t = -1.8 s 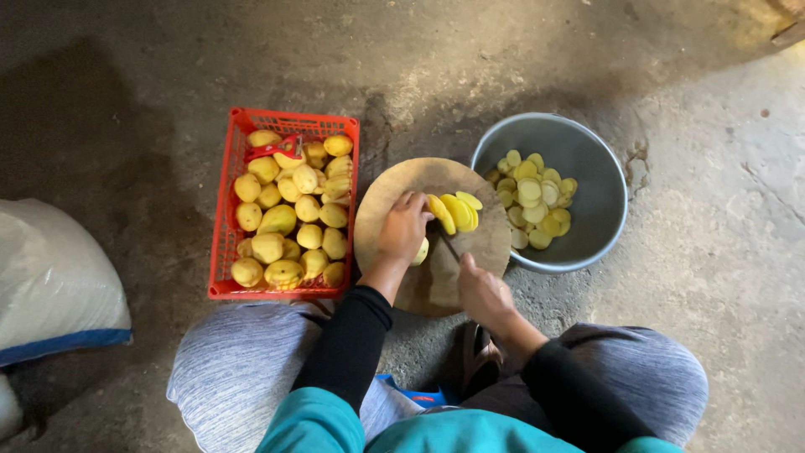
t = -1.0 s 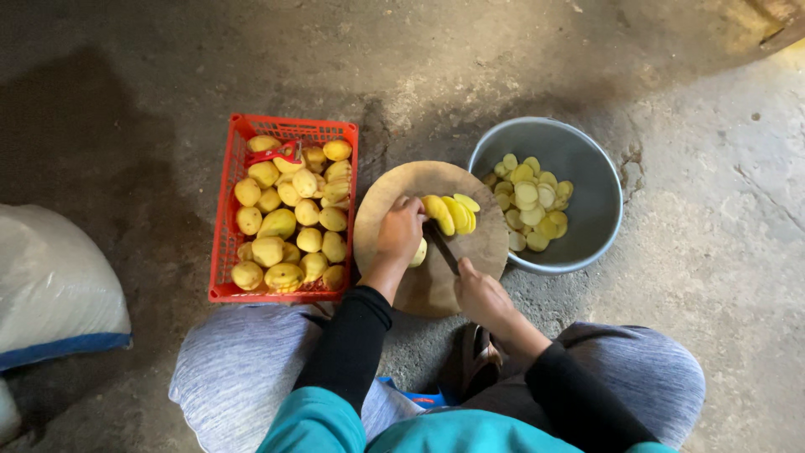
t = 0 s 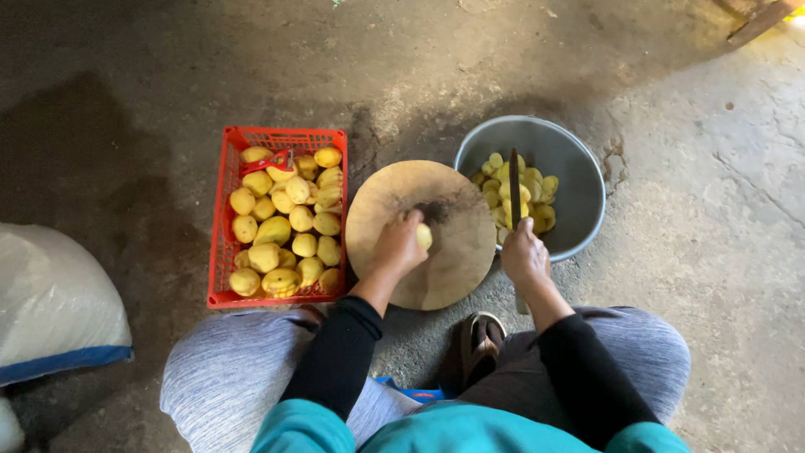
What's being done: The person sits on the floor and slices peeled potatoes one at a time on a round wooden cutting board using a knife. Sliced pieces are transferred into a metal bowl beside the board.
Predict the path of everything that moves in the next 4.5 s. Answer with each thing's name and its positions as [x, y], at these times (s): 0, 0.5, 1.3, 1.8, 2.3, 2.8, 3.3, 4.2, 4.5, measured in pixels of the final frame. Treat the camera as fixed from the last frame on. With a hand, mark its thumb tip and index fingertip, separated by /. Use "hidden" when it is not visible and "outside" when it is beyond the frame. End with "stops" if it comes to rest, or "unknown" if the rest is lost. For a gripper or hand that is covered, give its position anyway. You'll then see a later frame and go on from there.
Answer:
kitchen knife: [516, 208] [456, 238] [448, 232] [444, 230] [445, 233] [441, 229] [437, 238] stops
pale peeled potato: [421, 235] [427, 212] [423, 212] [422, 211] [420, 211] [418, 210] [411, 209] stops
left hand: [423, 240]/[422, 215] [418, 220]/[424, 200] [412, 219]/[422, 199] [412, 220]/[419, 204] [416, 219]/[415, 200] [414, 222]/[412, 205] [416, 220]/[407, 206] [401, 216]/[401, 205] [395, 220]/[401, 204]
right hand: [514, 233]/[521, 231] [473, 273]/[478, 263] [466, 271]/[472, 263] [465, 272]/[472, 265] [466, 274]/[472, 265] [460, 268]/[465, 260] [451, 263]/[453, 256] [458, 273]/[464, 267] [456, 272]/[461, 264]

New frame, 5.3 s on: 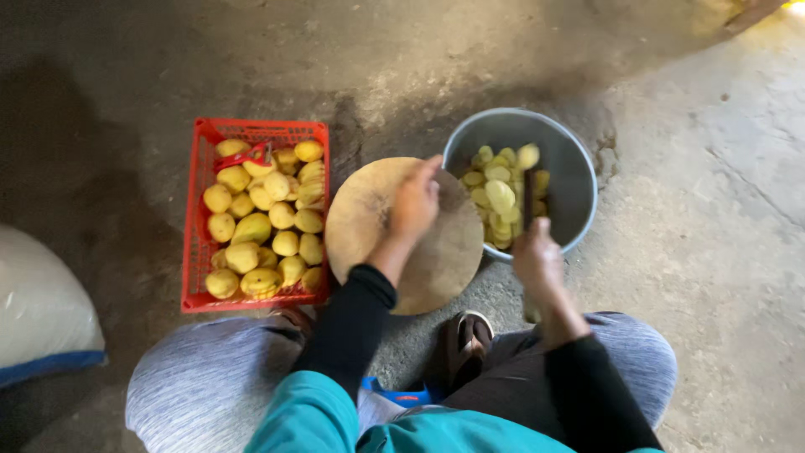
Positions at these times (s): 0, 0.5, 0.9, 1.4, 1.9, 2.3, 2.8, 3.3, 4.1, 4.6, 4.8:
kitchen knife: [528, 214] [523, 222] [499, 199] [481, 192] [476, 195] [471, 192] [453, 193] [438, 196] [440, 211] [444, 204] [443, 203]
round peeled potato: [218, 198] [218, 198] [218, 198] [231, 198] [246, 206] [247, 204] [249, 207] [298, 180] [410, 228] stops
large peeled potato: [221, 226] [221, 226] hidden hidden hidden hidden hidden [258, 166] [369, 197] stops
oval peeled potato: [311, 193] [311, 193] [311, 193] [311, 193] [311, 193] [311, 193] [311, 193] [311, 193] [311, 193] [303, 174] [290, 154]
peeled yellow potato: [277, 186] [277, 186] [277, 186] [277, 186] [277, 186] [277, 186] [277, 186] [275, 185] [273, 183] [291, 200] [300, 208]
left hand: [430, 186]/[437, 162] [275, 230]/[237, 222] [247, 190]/[215, 216] [246, 195]/[228, 218] [267, 210]/[234, 221] [272, 209]/[227, 207] [268, 209]/[233, 208] [320, 189]/[289, 174] [306, 190]/[297, 169] [319, 186]/[298, 181] [310, 174]/[286, 165]
right hand: [530, 233]/[532, 237] [526, 245]/[536, 246] [498, 226]/[510, 229] [481, 221]/[489, 225] [477, 226]/[485, 228] [472, 224]/[482, 224] [455, 225]/[465, 223] [444, 227]/[455, 217] [443, 240]/[454, 234] [443, 236]/[456, 233] [443, 232]/[455, 221]

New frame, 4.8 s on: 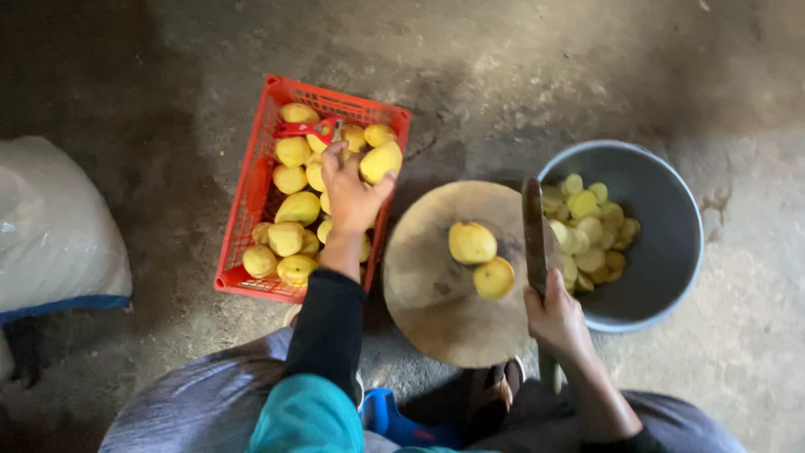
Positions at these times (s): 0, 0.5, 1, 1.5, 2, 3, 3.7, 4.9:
kitchen knife: [536, 252] [541, 273] [541, 297] [538, 294] [531, 304] [514, 290] stops
round peeled potato: [493, 278] [493, 278] [494, 262] [495, 247] [504, 252] [506, 249] stops
oval peeled potato: [381, 161] [475, 334] [484, 396] stops
peeled yellow potato: [370, 215] [402, 268] [410, 272] stops
left hand: [390, 176]/[365, 158] [453, 308]/[430, 251] [494, 259]/[499, 249] [485, 253]/[496, 247] [489, 252]/[505, 242] [499, 256]/[512, 242] [495, 246]/[507, 236] [487, 243]/[498, 239]
right hand: [528, 287]/[544, 276] [533, 310]/[550, 300] [538, 344]/[551, 328] [539, 346]/[549, 336] [535, 350]/[539, 341] [522, 320]/[526, 313] [528, 331]/[533, 326] [520, 337]/[529, 329]

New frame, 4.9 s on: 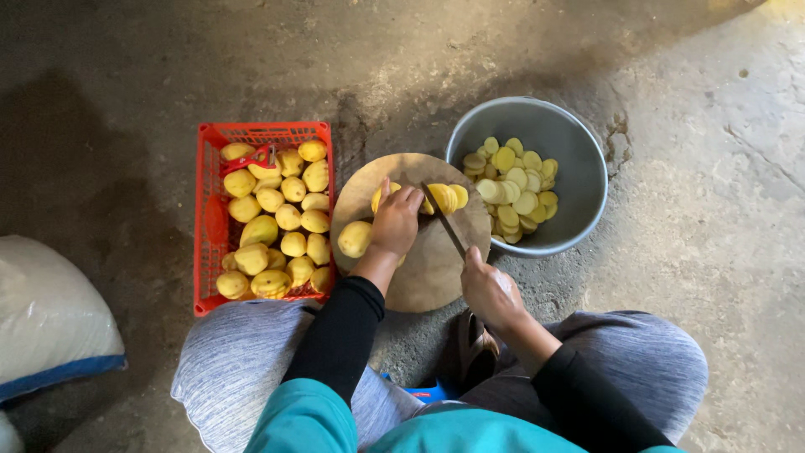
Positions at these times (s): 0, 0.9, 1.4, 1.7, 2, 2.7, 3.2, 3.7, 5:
kitchen knife: [450, 230] [474, 223] [479, 223] [454, 236] [448, 233] [441, 234] [442, 234] [440, 232] [433, 233]
large peeled potato: [384, 198] [390, 190] [424, 209] [424, 204] [423, 202] [421, 206] stops
left hand: [414, 204]/[422, 198] [414, 206]/[415, 185] [416, 222]/[427, 190] [419, 222]/[424, 199] [419, 218]/[424, 196] [420, 214]/[419, 201] [419, 211]/[420, 200] [413, 213]/[417, 199] [401, 208]/[406, 197]
right hand: [467, 271]/[473, 263] [483, 257]/[491, 249] [485, 259]/[493, 250] [474, 273]/[479, 268] [466, 267]/[470, 254] [455, 261]/[458, 250] [457, 267]/[459, 249] [458, 270]/[464, 261] [452, 274]/[457, 257]

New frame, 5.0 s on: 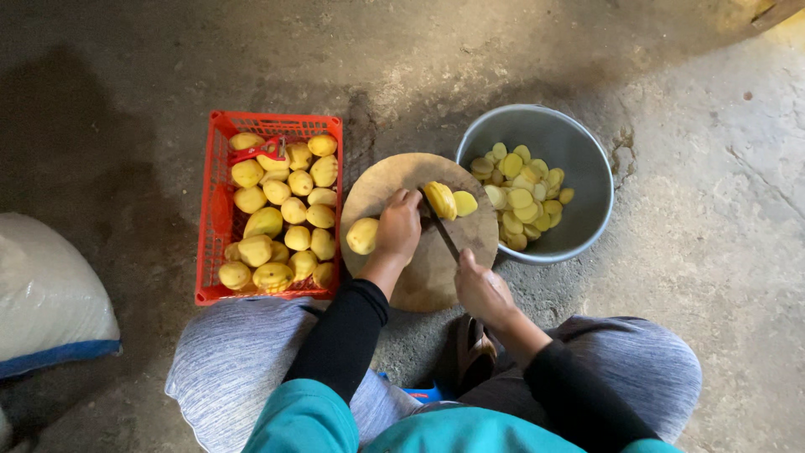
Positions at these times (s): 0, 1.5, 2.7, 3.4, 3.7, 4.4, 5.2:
kitchen knife: [444, 234] [466, 239] [455, 233] [447, 245] [449, 234] [445, 237] [421, 240]
oval peeled potato: hidden [439, 215] [433, 211] [429, 208] stops
peeled yellow potato: [362, 235] [362, 235] [362, 235] [362, 235] [362, 235] [362, 235] [410, 227]
left hand: [414, 207]/[420, 196] [429, 224]/[438, 203] [425, 217]/[433, 199] [426, 215]/[426, 203] [415, 214]/[423, 203] [408, 215]/[417, 199] [386, 241]/[378, 208]
right hand: [460, 276]/[466, 260] [485, 277]/[490, 272] [473, 277]/[480, 272] [460, 274]/[464, 264] [469, 277]/[476, 270] [463, 280]/[472, 269] [438, 278]/[445, 266]

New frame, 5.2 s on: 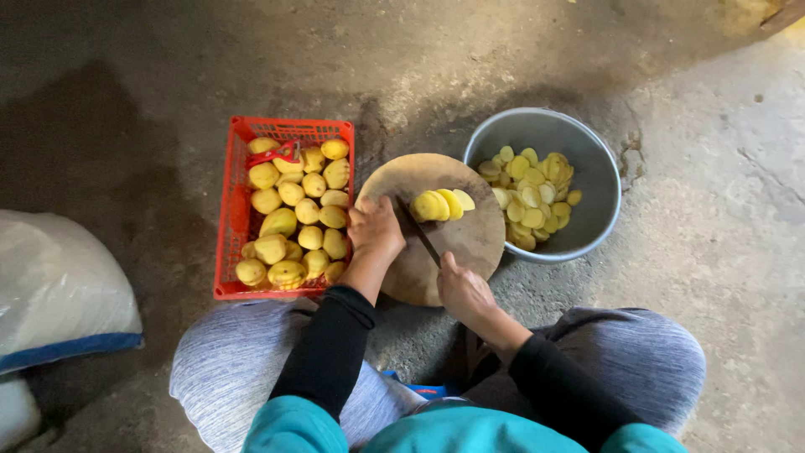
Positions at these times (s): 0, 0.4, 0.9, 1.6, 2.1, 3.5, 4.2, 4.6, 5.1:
kitchen knife: [424, 238] [509, 207] [458, 239] [455, 241] [452, 239] [446, 236] [441, 247] [559, 181] [449, 229]
peeled yellow potato: [416, 224] [437, 219] [437, 208] [432, 208] [429, 209] [426, 208] [443, 205] hidden hidden
left hand: [391, 239]/[383, 208] [434, 229]/[436, 209] [433, 219]/[437, 204] [432, 211]/[430, 203] [429, 211]/[424, 203] [414, 211]/[418, 208] [344, 198]/[340, 183] [313, 248]/[298, 250] [305, 252]/[265, 263]
right hand: [440, 274]/[448, 264] [508, 243]/[518, 239] [476, 273]/[478, 263] [470, 271]/[476, 263] [471, 272]/[474, 266] [464, 274]/[471, 268] [451, 270]/[456, 261] [550, 218]/[568, 209] [464, 256]/[470, 254]

